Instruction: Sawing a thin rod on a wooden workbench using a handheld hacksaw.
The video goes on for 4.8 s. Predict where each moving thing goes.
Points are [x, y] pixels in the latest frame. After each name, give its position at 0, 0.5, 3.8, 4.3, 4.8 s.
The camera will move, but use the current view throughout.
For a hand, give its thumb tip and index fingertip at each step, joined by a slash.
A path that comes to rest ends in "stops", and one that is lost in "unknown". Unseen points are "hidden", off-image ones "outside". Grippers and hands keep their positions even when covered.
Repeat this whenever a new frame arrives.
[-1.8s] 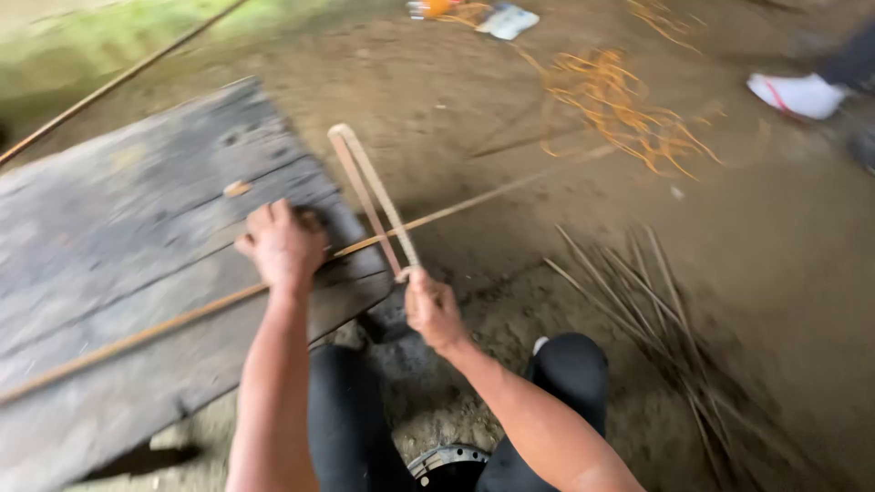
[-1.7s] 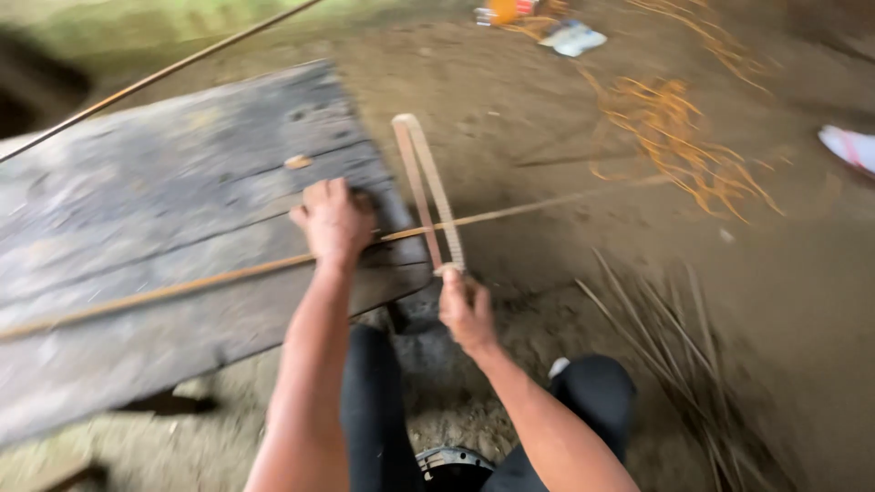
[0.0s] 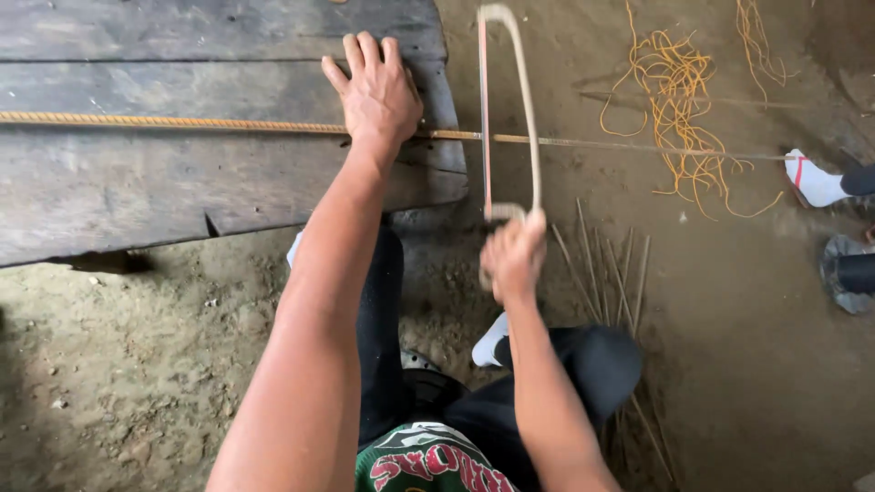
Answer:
hacksaw with bent metal frame: [509, 137] [508, 125] [499, 146] [498, 76] [503, 124]
right hand: [541, 237]/[514, 253] [532, 208]/[515, 245] [525, 248]/[507, 253] [525, 169]/[503, 194] [535, 224]/[514, 240]

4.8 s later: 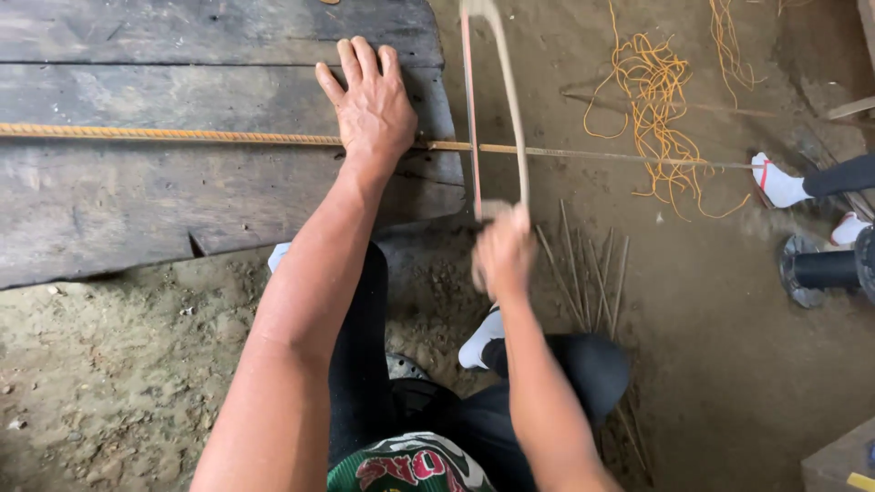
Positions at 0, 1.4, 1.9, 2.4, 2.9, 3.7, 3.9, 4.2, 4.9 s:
hacksaw with bent metal frame: [498, 130] [487, 91] [493, 90] [509, 191] [514, 255] [497, 110] [494, 125] [503, 221] [497, 154]
right hand: [528, 231]/[507, 247] [538, 166]/[519, 209] [530, 176]/[510, 215] [539, 289]/[522, 295] [540, 354]/[524, 358] [522, 218]/[501, 245] [525, 211]/[504, 245] [534, 322]/[499, 311] [518, 260]/[496, 280]

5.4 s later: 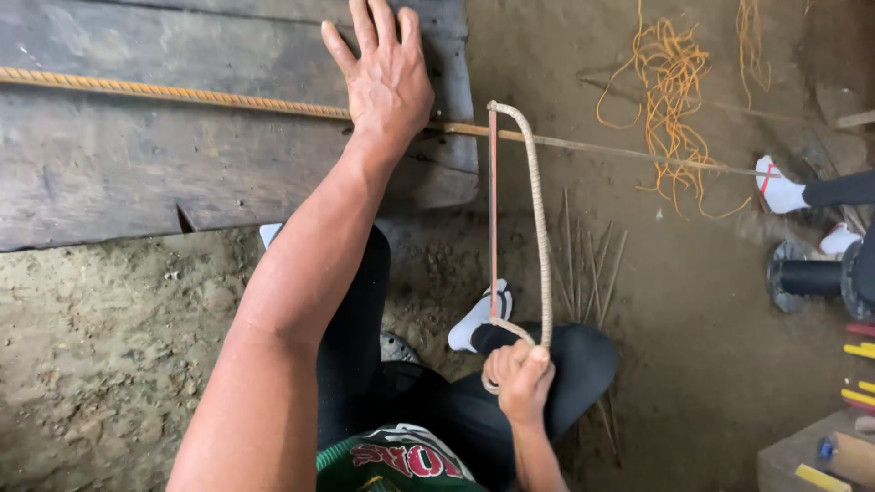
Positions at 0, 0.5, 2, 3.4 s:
hacksaw with bent metal frame: [520, 241] [520, 205] [517, 119] [529, 78]
right hand: [539, 339]/[511, 349] [544, 312]/[524, 332] [516, 240]/[510, 243] [549, 175]/[524, 214]

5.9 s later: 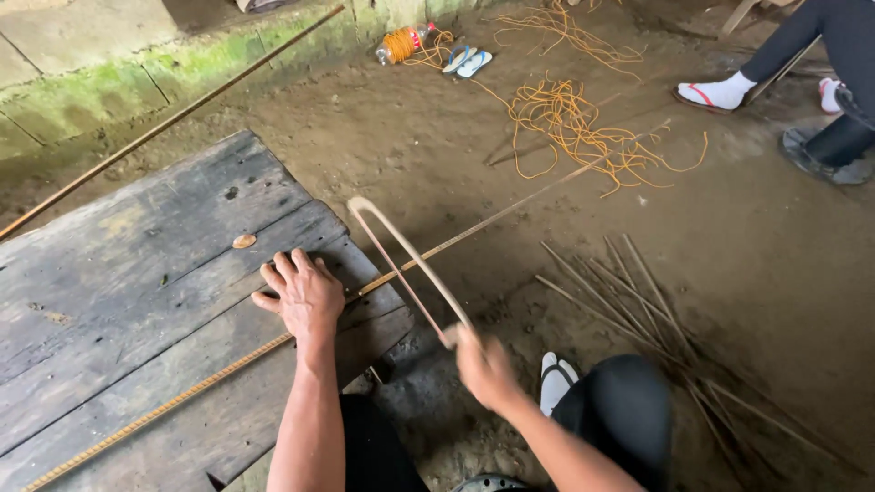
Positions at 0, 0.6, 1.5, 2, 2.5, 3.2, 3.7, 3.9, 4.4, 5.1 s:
hacksaw with bent metal frame: [417, 280] [435, 310] [429, 274] [384, 230] [398, 234] [395, 234] [421, 264] [396, 234] [396, 221] [473, 333]
right hand: [465, 335]/[446, 349] [479, 356]/[478, 386] [502, 340]/[486, 341] [437, 271]/[449, 306] [463, 298]/[464, 323] [447, 296]/[452, 324] [493, 341]/[486, 365] [456, 300]/[456, 331] [457, 291]/[452, 317] [538, 404]/[529, 427]

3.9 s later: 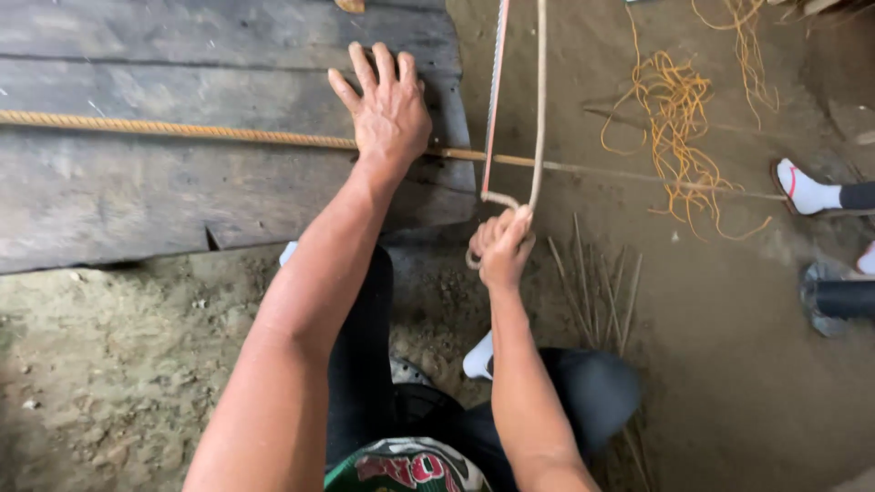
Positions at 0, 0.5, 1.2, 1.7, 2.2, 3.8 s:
hacksaw with bent metal frame: [515, 116] [519, 101] [513, 259] [519, 190] [509, 115] [513, 157]
left hand: [405, 96]/[400, 67] [407, 93]/[399, 70] [411, 95]/[396, 68] [416, 96]/[397, 72] [408, 92]/[399, 70] [424, 95]/[407, 72]
right hand: [525, 221]/[503, 248] [525, 212]/[502, 231] [534, 354]/[511, 365] [552, 258]/[530, 302] [541, 176]/[524, 222] [524, 250]/[506, 273]

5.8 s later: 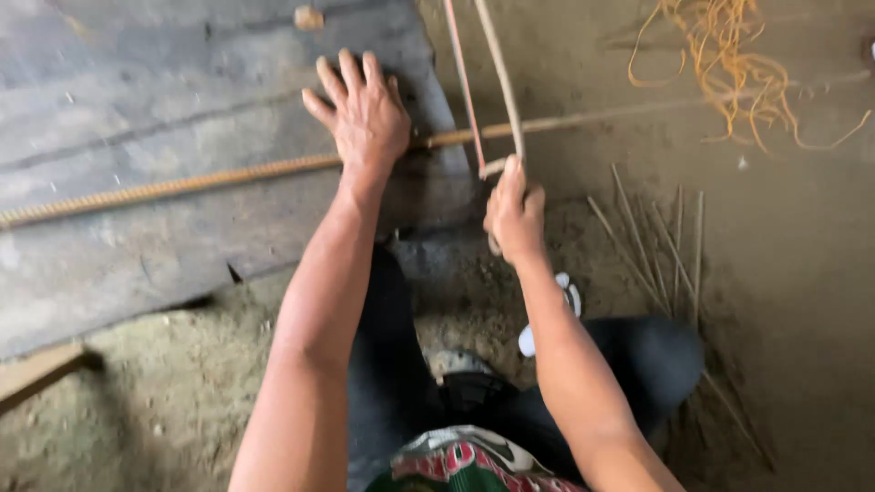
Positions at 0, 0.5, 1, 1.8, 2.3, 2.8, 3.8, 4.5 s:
hacksaw with bent metal frame: [489, 96] [484, 79] [508, 166] [485, 77] [492, 83] [507, 161] [531, 229] [539, 221]
right hand: [513, 167]/[510, 208] [515, 154]/[491, 181] [542, 242]/[519, 254] [512, 151]/[509, 182] [523, 171]/[515, 201] [553, 265]/[542, 271] [574, 337]/[562, 321] [578, 323]/[563, 335]

